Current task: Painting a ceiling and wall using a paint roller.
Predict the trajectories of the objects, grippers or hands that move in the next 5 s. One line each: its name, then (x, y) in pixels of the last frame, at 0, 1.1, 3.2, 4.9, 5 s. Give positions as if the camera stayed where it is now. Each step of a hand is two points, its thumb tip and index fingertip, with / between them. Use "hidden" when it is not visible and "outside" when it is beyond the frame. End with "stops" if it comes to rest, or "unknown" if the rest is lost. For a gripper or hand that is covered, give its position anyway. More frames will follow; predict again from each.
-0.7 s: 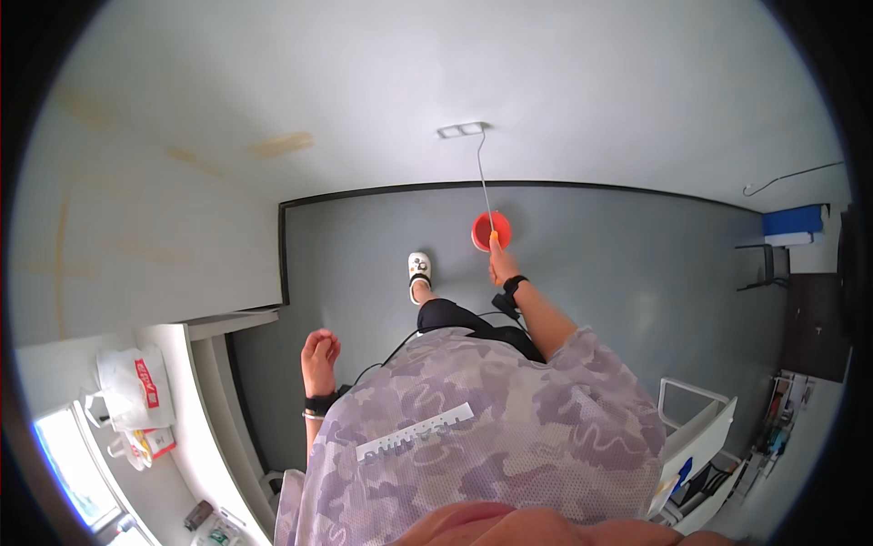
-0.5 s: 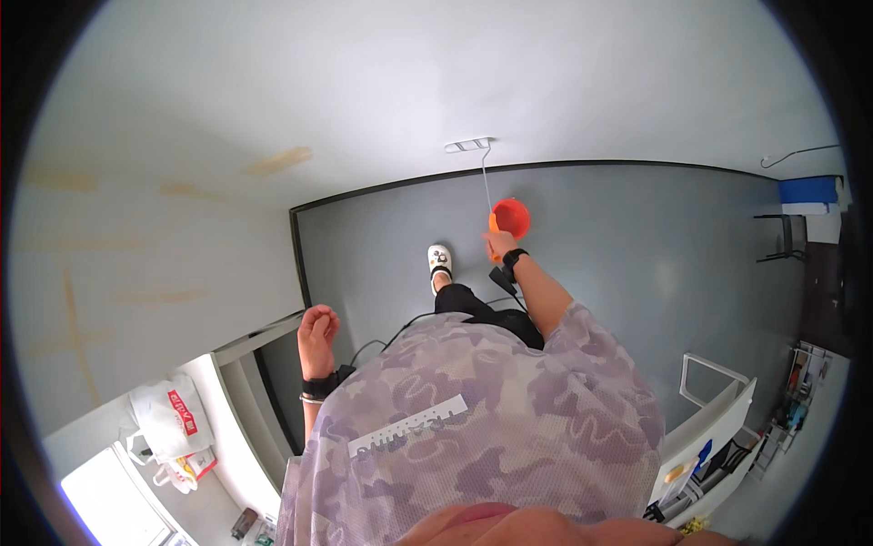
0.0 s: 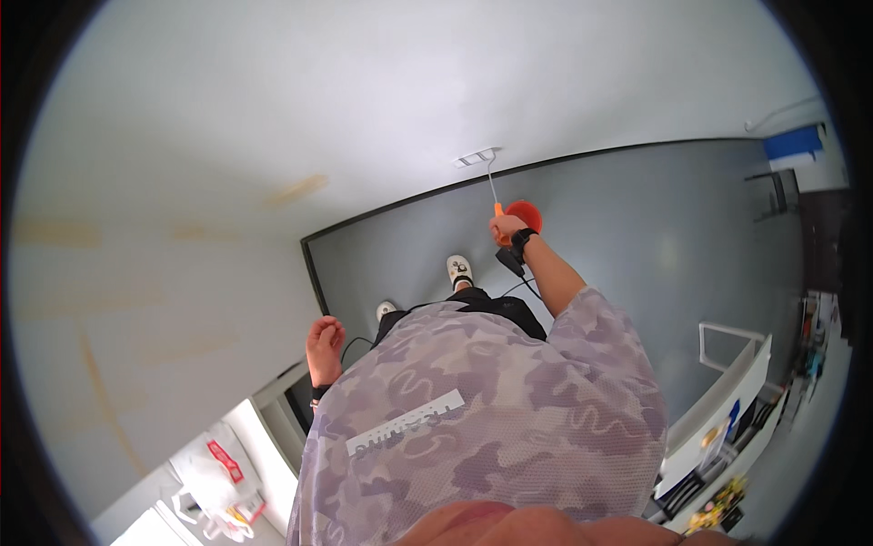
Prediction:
paint roller with orange handle: (492, 186) (465, 196) (453, 231) (432, 266) (419, 261)
left hand: (330, 328)/(332, 322) (302, 301)/(306, 296) (350, 428)/(351, 427) (356, 456)/(356, 455) (359, 457)/(359, 456)
right hand: (489, 225)/(495, 232) (489, 303)/(498, 300) (461, 265)/(472, 267) (449, 301)/(456, 317) (450, 306)/(456, 319)

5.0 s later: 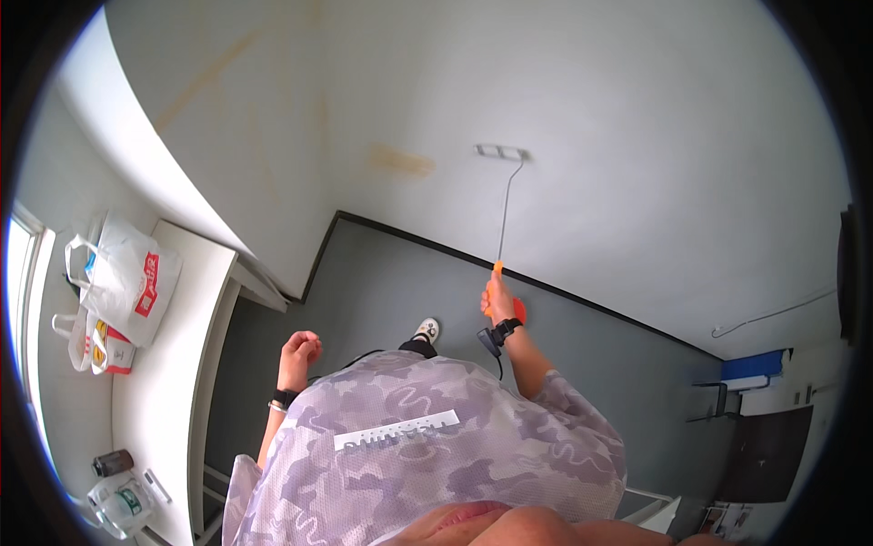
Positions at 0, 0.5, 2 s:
paint roller with orange handle: (503, 224) (462, 141) (535, 375)
left hand: (311, 341)/(314, 339) (303, 357)/(305, 353) (410, 352)/(412, 352)
right hand: (496, 270)/(489, 287) (482, 216)/(485, 228) (522, 410)/(518, 411)

